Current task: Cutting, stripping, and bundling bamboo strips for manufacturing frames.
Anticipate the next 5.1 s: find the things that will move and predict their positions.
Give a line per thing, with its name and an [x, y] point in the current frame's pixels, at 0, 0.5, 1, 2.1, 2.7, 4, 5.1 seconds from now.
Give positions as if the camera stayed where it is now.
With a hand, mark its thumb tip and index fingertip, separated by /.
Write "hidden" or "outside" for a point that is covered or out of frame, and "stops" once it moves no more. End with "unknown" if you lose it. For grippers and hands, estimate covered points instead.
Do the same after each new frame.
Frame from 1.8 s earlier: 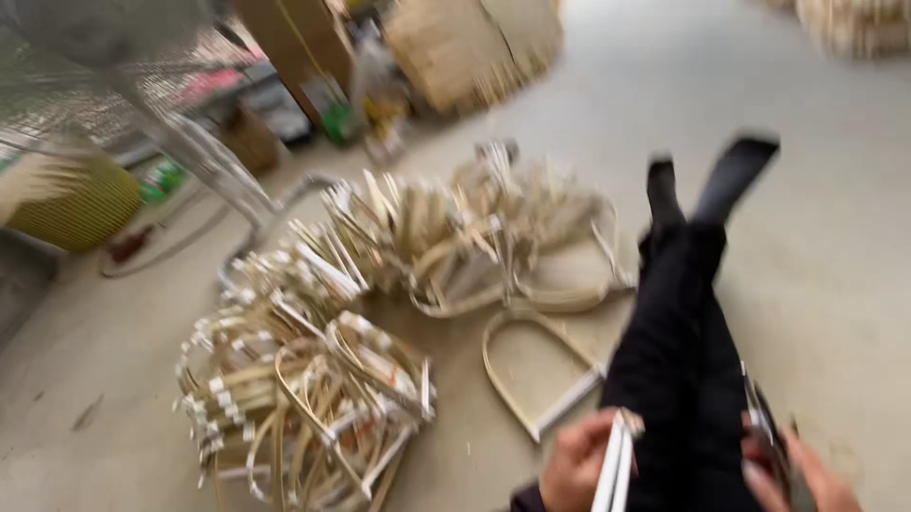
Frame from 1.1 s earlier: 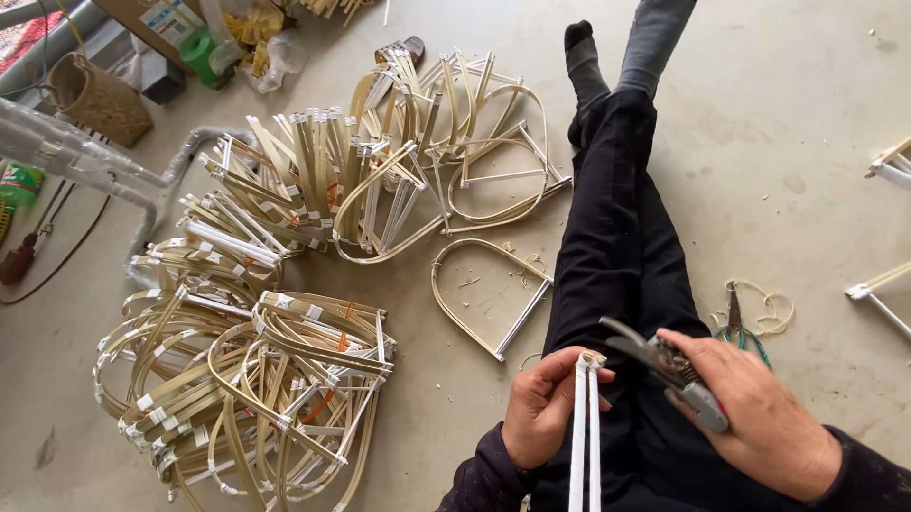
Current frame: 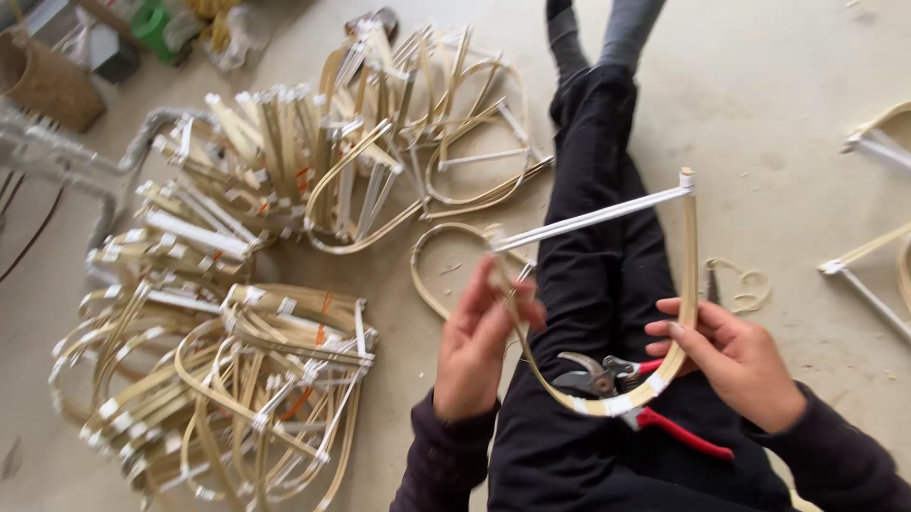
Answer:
red-handled pruning shears: [626, 391] [626, 391] [626, 391] [629, 370] [611, 361] [627, 340] [603, 348]
U-shaped bamboo frame with white crossbar: [598, 292] [630, 308] outside hidden hidden hidden hidden
U-shaped bamboo frame with white crossbar: [463, 270] [463, 270] [434, 274] [487, 324] [573, 417] [500, 406] [594, 483]
left hand: [507, 310]/[504, 260] [587, 393]/[607, 368] [454, 348]/[452, 316] [424, 328]/[406, 303] [550, 360]/[567, 352] [546, 325]/[564, 308] [590, 443]/[602, 443]
right hand: [678, 333]/[660, 309] [684, 331]/[663, 316] outside [665, 401]/[647, 339] [652, 362]/[628, 312] [618, 376]/[635, 305] [617, 437]/[623, 437]

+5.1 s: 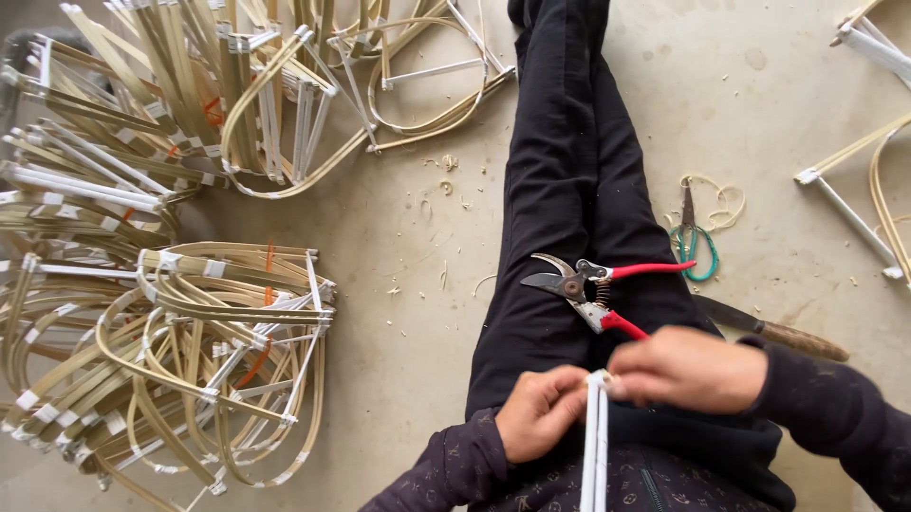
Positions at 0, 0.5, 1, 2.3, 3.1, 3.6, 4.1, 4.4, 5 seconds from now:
red-handled pruning shears: [595, 290] [626, 288] [630, 354] [583, 277] stops
wooden-handled knife: [772, 330] [772, 330] [772, 330] [772, 330] [772, 330] [772, 330] [778, 343] [810, 325] [771, 364]
U-shaped bamboo frame with white crossbar: [595, 441] [548, 403] [579, 412] [581, 252] [668, 165] [631, 368] [590, 360] [599, 374] [582, 392]
left hand: [587, 394]/[599, 392] [535, 345]/[549, 321] [570, 350]/[586, 328] [526, 374]/[518, 288] [426, 282]/[373, 235] [563, 312]/[596, 300] [566, 332]/[580, 303] [566, 334]/[582, 318] [585, 347]/[599, 337]
right hand: [615, 385]/[621, 382] [648, 322]/[627, 262] [663, 376]/[627, 310] [650, 279]/[633, 251] [752, 268]/[747, 228] [758, 292]/[755, 263] [706, 324]/[717, 303] [785, 306]/[780, 282] [640, 341]/[618, 318]

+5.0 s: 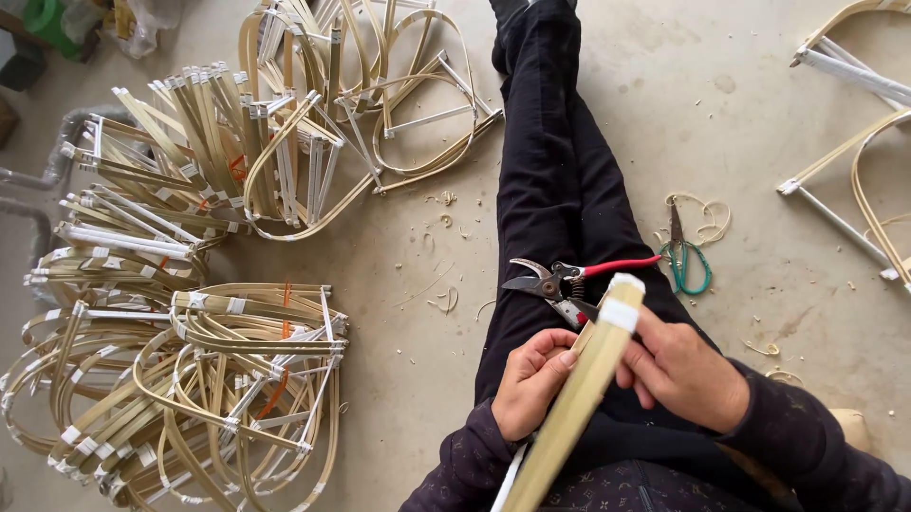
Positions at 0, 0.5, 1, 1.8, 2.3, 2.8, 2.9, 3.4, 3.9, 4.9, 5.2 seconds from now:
wooden-handled knife: [746, 355] [692, 397] [629, 454] [623, 385] [623, 397] [584, 447] [590, 429] [626, 394] [574, 441] [585, 425] [578, 451]
U-shaped bamboo frame with white crossbar: [572, 398] [621, 355] [599, 337] [625, 409] [671, 410] [693, 374] [692, 377] [675, 371] [672, 364] [675, 380] [671, 394]
left hand: [571, 353]/[586, 344] [539, 357]/[559, 347] [545, 354]/[571, 342] [517, 392]/[541, 385] [521, 403]/[545, 400] [537, 378]/[562, 375] [531, 388]/[558, 384] [524, 390]/[548, 385] [528, 378]/[554, 374] [539, 389]/[561, 378] [541, 405]/[566, 392]
right hand: [621, 343]/[599, 324] [669, 350]/[627, 324] [595, 412]/[568, 366] [619, 380]/[603, 352] [619, 401]/[596, 378] [588, 439]/[560, 384] [608, 433]/[583, 393] [621, 397]/[596, 366] [590, 432]/[561, 376] [597, 425]/[572, 377] [588, 448]/[559, 400]

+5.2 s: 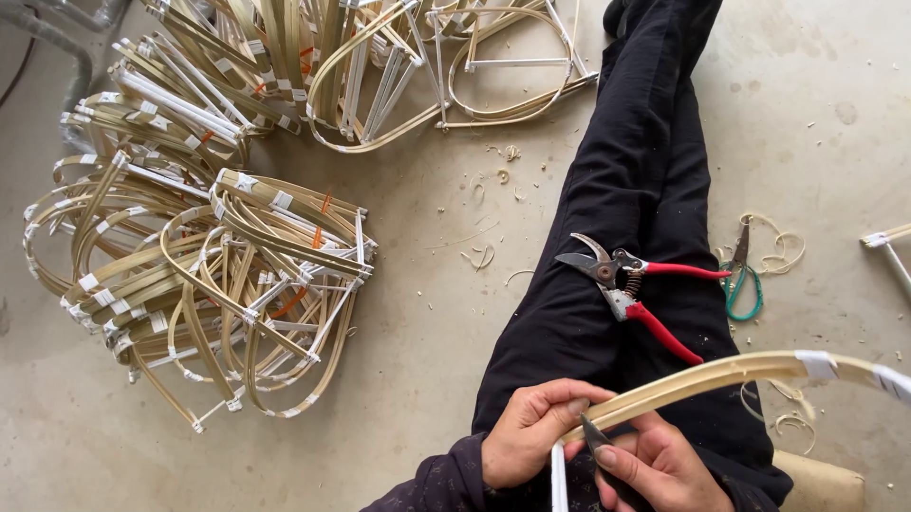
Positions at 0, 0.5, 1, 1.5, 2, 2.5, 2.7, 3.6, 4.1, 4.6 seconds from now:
wooden-handled knife: [605, 455] [614, 456] [642, 444] [616, 466] [625, 459] [612, 465] [597, 459] [574, 498] hidden hidden
U-shaped bamboo frame with white crossbar: [733, 434] [742, 435] [692, 459] [719, 456] [639, 473] [614, 483] [601, 475] [587, 501] [612, 433] [587, 334]
left hand: [583, 401]/[612, 396] [581, 406]/[606, 402] [542, 441]/[566, 436] [563, 431]/[588, 429] [500, 473]/[525, 471] [496, 477]/[529, 466] [568, 462]/[589, 455] [531, 505]/[552, 493] [587, 438]/[610, 416] [617, 334]/[636, 305]
right hand: [608, 453]/[587, 398] [615, 451]/[598, 397] [636, 449]/[617, 421] [616, 465]/[597, 425] [631, 463]/[612, 438] [612, 462]/[598, 435] [593, 462]/[579, 425] [581, 500]/[557, 479] [627, 458]/[646, 394] [647, 329]/[641, 287]

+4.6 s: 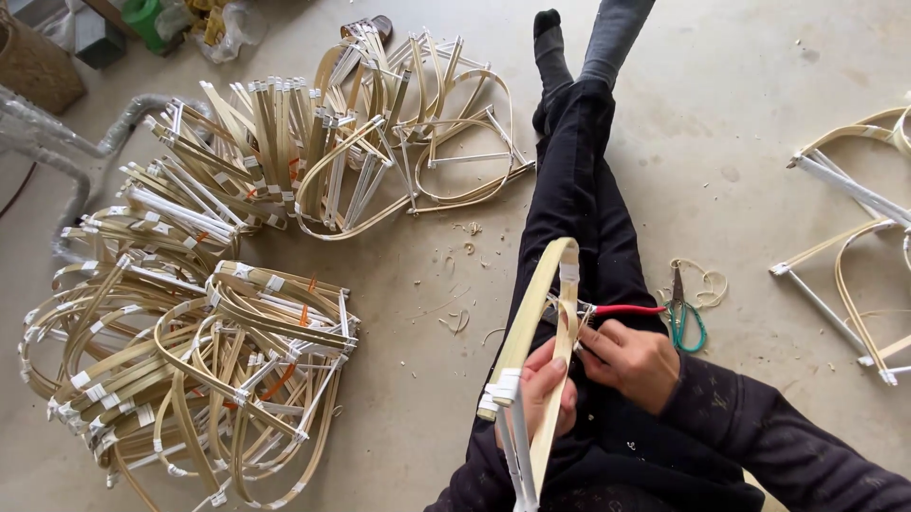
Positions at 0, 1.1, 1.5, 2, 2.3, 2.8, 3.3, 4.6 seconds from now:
red-handled pruning shears: [587, 316] [587, 316] [587, 316] [587, 316] [587, 316] [587, 316] [577, 296] [580, 287]
U-shaped bamboo frame with white crossbar: [538, 370] [643, 391] [694, 281] [695, 304] [740, 248] hidden hidden [797, 21]
U-shaped bamboo frame with white crossbar: [468, 166] [468, 166] [468, 166] [468, 166] [468, 166] [468, 166] [469, 265] [555, 358]
left hand: [561, 365]/[574, 340] [572, 385]/[584, 349] [566, 373]/[603, 366] [607, 408]/[632, 414] [565, 325]/[572, 291] [509, 216]/[492, 186] [448, 265]/[439, 264] [544, 326]/[558, 310]
right hand: [583, 357]/[569, 320] [663, 302]/[663, 254] [666, 311]/[652, 294] [643, 341]/[629, 324] [752, 321]/[731, 311] [697, 346]/[691, 312] [605, 321]/[602, 282] [622, 323]/[606, 271]

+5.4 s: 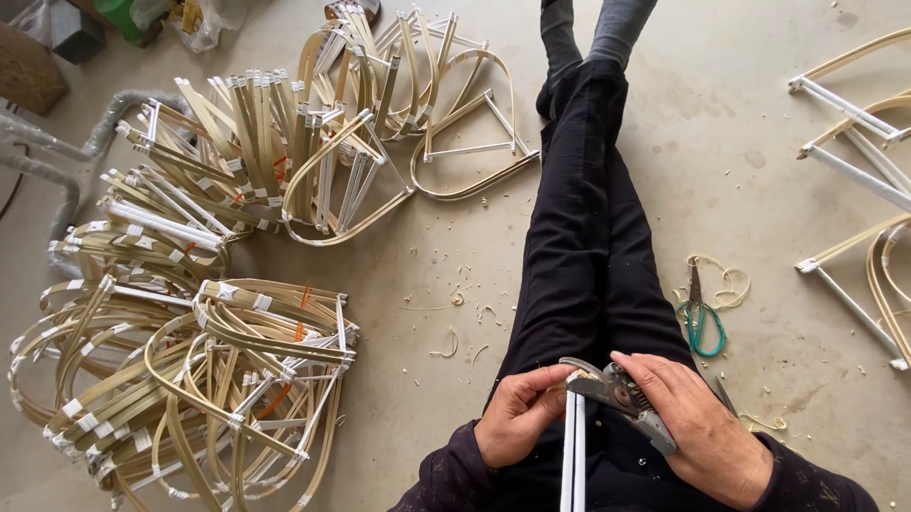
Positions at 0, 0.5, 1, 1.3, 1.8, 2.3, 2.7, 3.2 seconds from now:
red-handled pruning shears: [626, 398] [612, 363] [668, 338] [612, 322] [859, 321] [646, 384] [683, 402] [653, 402]
U-shaped bamboo frame with white crossbar: [574, 448] [569, 430] [622, 395] [619, 414] [593, 430] [600, 441] [589, 438] [602, 443]
left hand: [568, 392]/[588, 372] [548, 381]/[567, 363] [509, 427]/[512, 387] [597, 356]/[600, 326] [584, 367]/[605, 356] [584, 377]/[602, 370] [575, 382]/[595, 368] [587, 387]/[605, 374]
right hand: [644, 419]/[617, 347] [610, 381]/[611, 356] [598, 359]/[592, 336] [578, 371]/[573, 363] [740, 335]/[760, 289] [668, 395]/[649, 336] [656, 411]/[650, 370] [652, 416]/[640, 376]

